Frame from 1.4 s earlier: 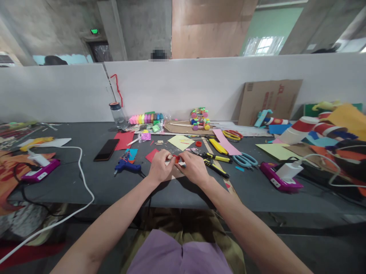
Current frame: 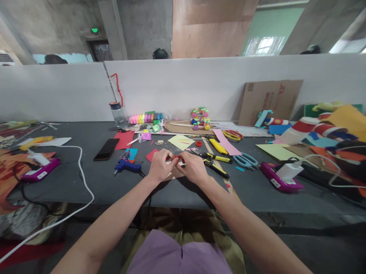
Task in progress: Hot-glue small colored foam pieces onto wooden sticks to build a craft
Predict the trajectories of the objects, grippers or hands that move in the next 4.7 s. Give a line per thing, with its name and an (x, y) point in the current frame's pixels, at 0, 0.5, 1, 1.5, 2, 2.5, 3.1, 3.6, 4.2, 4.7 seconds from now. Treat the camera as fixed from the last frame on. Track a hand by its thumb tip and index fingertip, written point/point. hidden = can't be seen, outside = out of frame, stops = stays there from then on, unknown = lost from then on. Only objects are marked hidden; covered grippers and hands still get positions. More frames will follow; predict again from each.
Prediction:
left hand: (176, 158)/(172, 160) (176, 162)/(179, 154) (172, 160)/(175, 153) (171, 163)/(175, 157) (174, 166)/(174, 160) (173, 165)/(173, 159) (173, 166)/(174, 160) (175, 165)/(178, 159) (176, 157)/(177, 158) (175, 158)/(175, 158)
right hand: (177, 162)/(180, 160) (178, 161)/(178, 156) (186, 157)/(183, 152) (192, 159)/(185, 154) (191, 159)/(185, 156) (187, 158)/(183, 157) (183, 160)/(181, 160) (176, 165)/(177, 160) (177, 163)/(175, 157) (177, 164)/(174, 158)

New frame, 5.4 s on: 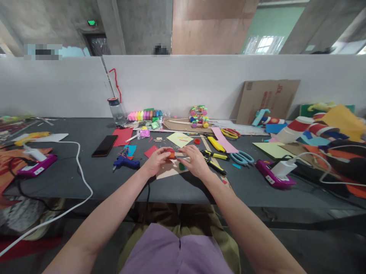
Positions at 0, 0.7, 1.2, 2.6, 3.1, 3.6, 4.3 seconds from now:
left hand: (172, 152)/(172, 149) (175, 155)/(176, 152) (177, 163)/(177, 149) (171, 162)/(172, 156) stops
right hand: (178, 158)/(177, 152) (178, 158)/(177, 158) (178, 157)/(178, 156) (182, 154)/(183, 158) (184, 167)/(186, 164) (186, 165)/(183, 159) (184, 162)/(185, 157)

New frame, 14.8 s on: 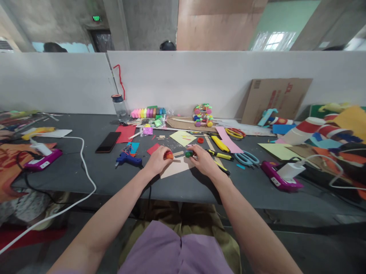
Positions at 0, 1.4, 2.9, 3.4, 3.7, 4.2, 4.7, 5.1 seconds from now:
green and blue round foam piece: (189, 154) (187, 155) (164, 139) (144, 147) (145, 151) (148, 150) (152, 152) (152, 152)
wooden craft stick: (178, 154) (179, 154) hidden (165, 154) (165, 154) hidden hidden hidden
blue hot glue gun: (129, 160) (129, 160) (129, 160) (129, 160) (125, 156) (169, 140) (186, 159) (184, 161)
left hand: (171, 159)/(171, 154) (174, 161)/(173, 157) (165, 143)/(166, 136) (146, 152)/(144, 141) (147, 157)/(143, 145) (149, 155)/(146, 147) (153, 156)/(152, 148) (152, 156)/(152, 148)
right hand: (191, 156)/(186, 151) (189, 157)/(186, 153) (168, 144)/(163, 136) (137, 156)/(131, 153) (146, 155)/(140, 150) (166, 134)/(160, 137) (188, 161)/(177, 166) (183, 165)/(173, 168)

